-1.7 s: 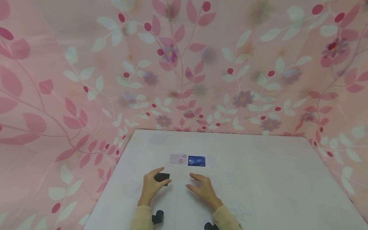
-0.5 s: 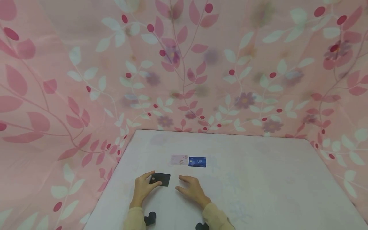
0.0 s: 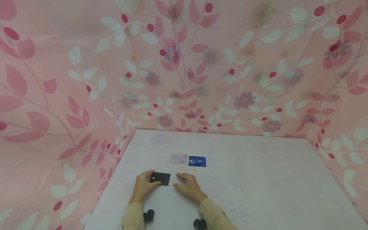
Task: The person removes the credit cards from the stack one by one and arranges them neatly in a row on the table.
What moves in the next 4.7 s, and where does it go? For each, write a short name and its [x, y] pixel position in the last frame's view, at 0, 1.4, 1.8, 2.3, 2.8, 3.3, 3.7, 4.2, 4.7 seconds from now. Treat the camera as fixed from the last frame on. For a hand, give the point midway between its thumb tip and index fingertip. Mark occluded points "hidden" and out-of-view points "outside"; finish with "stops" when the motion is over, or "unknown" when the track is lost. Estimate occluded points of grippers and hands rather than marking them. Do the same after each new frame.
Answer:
right hand: [174, 181] [166, 182] stops

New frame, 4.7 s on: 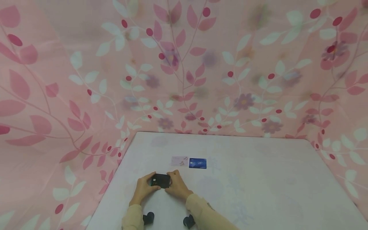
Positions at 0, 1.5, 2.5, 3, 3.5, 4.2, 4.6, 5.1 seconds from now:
black credit card: [161, 181] [164, 181] [170, 182] [174, 183] [179, 183] [186, 183] [190, 183] [194, 184]
left hand: [157, 180] [156, 183] [162, 184] [166, 185] [170, 186] [179, 185] [182, 185] [186, 185]
right hand: [166, 183] [169, 183] [175, 184] [179, 185] [184, 186] [192, 185] [195, 185] [199, 185]

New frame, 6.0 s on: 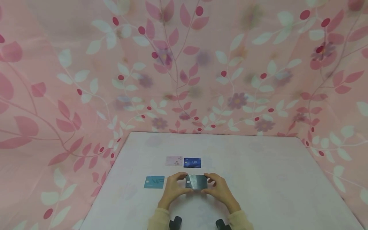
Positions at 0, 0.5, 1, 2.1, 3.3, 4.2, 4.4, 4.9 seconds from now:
black credit card: [197, 182] [201, 181] [206, 180] [215, 179] [215, 168] [214, 161] stops
left hand: [189, 183] [193, 182] [198, 181] [208, 180] [208, 168] [208, 162] [207, 162] [205, 164]
right hand: [201, 184] [206, 183] [211, 182] [220, 181] [221, 168] [220, 163] [219, 163] [216, 163]

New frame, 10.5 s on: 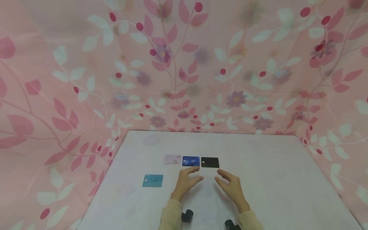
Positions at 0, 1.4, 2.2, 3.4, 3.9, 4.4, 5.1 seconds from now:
left hand: [201, 173] [194, 181] [177, 180] [144, 185] [141, 183] [143, 179] [146, 177]
right hand: [216, 175] [210, 182] [192, 179] [170, 180] [167, 180] stops

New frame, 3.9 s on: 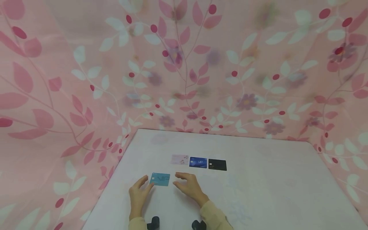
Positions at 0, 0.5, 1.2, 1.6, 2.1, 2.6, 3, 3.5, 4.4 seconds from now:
left hand: [148, 181] [150, 177] [153, 175] [155, 179] stops
right hand: [173, 179] [173, 176] [171, 177] [170, 178] [167, 180] [166, 181] stops

